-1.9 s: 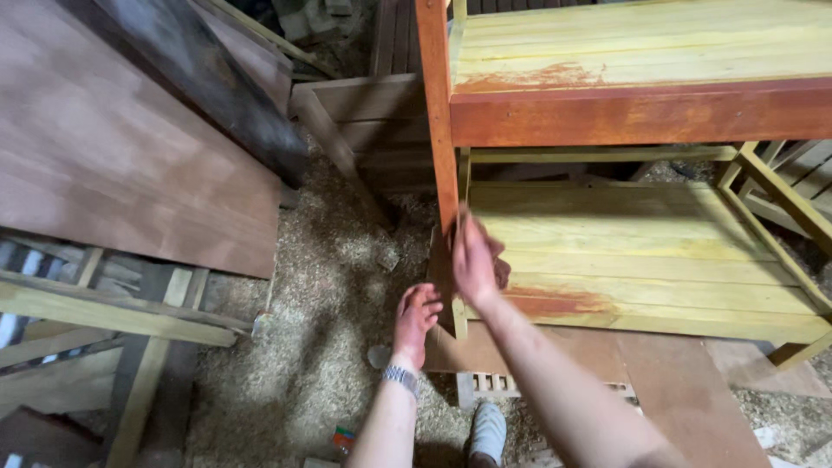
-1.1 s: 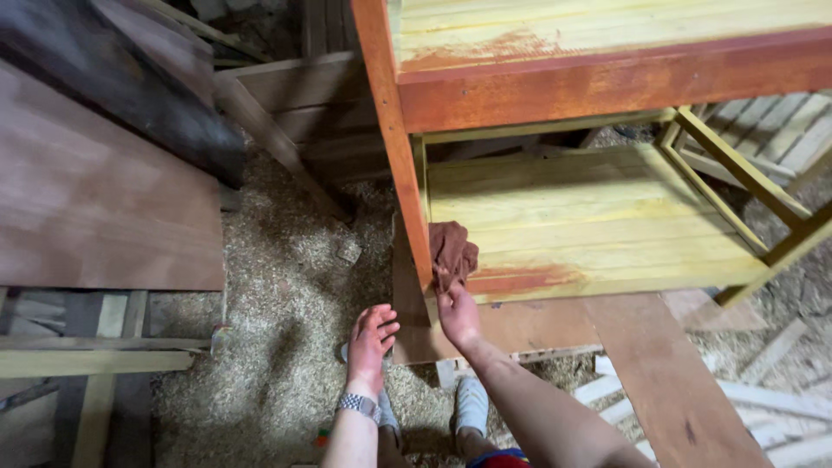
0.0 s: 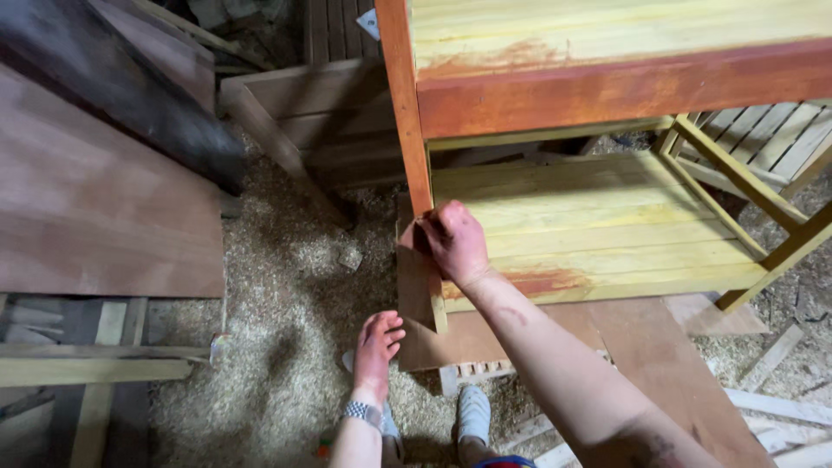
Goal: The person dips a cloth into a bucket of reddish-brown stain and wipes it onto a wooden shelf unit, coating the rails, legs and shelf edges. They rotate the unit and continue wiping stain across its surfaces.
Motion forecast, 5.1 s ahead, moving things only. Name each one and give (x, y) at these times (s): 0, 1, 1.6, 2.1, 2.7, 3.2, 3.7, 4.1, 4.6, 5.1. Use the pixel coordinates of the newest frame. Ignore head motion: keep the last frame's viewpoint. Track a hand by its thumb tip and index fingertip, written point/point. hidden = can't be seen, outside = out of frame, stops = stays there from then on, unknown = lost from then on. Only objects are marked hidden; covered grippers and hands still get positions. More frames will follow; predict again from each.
reddish-brown staining cloth: (462, 253) (462, 253) (462, 253) (460, 263) (457, 258) (533, 243) (512, 254) stops
left hand: (380, 316)/(392, 312) (394, 288)/(405, 286) (380, 300)/(391, 298) (392, 315)/(404, 314) (394, 325)/(405, 323) (412, 312)/(421, 314) (405, 317)/(414, 318) (411, 322)/(419, 323) (415, 320)/(423, 320) (415, 307)/(422, 307)
right hand: (424, 226)/(433, 222) (411, 153)/(432, 147) (447, 304)/(447, 273) (454, 308)/(448, 296) (461, 315)/(453, 313) (605, 241)/(600, 232) (476, 306)/(466, 291) (473, 314)/(453, 298) (462, 316)/(446, 296) (465, 311)/(444, 296)

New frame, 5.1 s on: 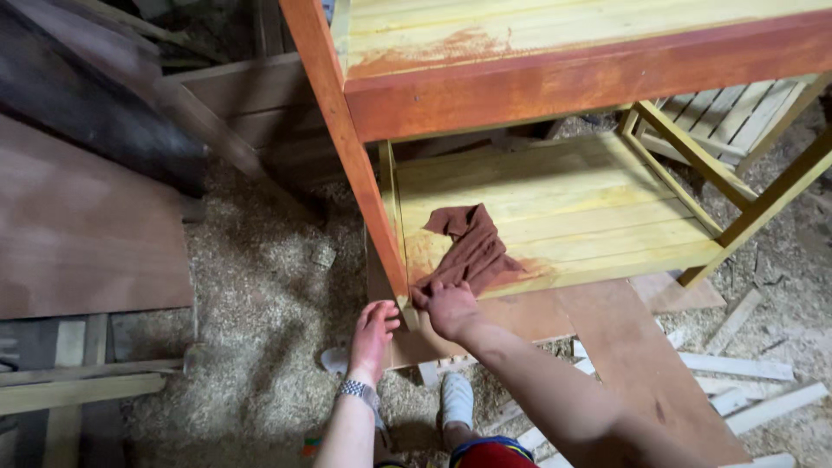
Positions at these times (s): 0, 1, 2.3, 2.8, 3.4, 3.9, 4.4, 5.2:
reddish-brown staining cloth: (469, 248) (465, 251) (503, 237) (534, 238) (545, 245) (542, 245) (548, 249) (590, 238)
left hand: (384, 304)/(392, 304) (379, 322)/(386, 320) (412, 311)/(417, 311) (426, 314)/(433, 316) (422, 311)/(427, 313) (428, 300)/(433, 302) (458, 292)/(460, 295) (470, 290)/(473, 292)
right hand: (435, 305)/(414, 290) (430, 316)/(418, 285) (556, 304)/(540, 264) (524, 308)/(529, 266) (517, 304)/(531, 274) (564, 303)/(566, 267) (529, 310)/(525, 273) (586, 293)/(579, 261)

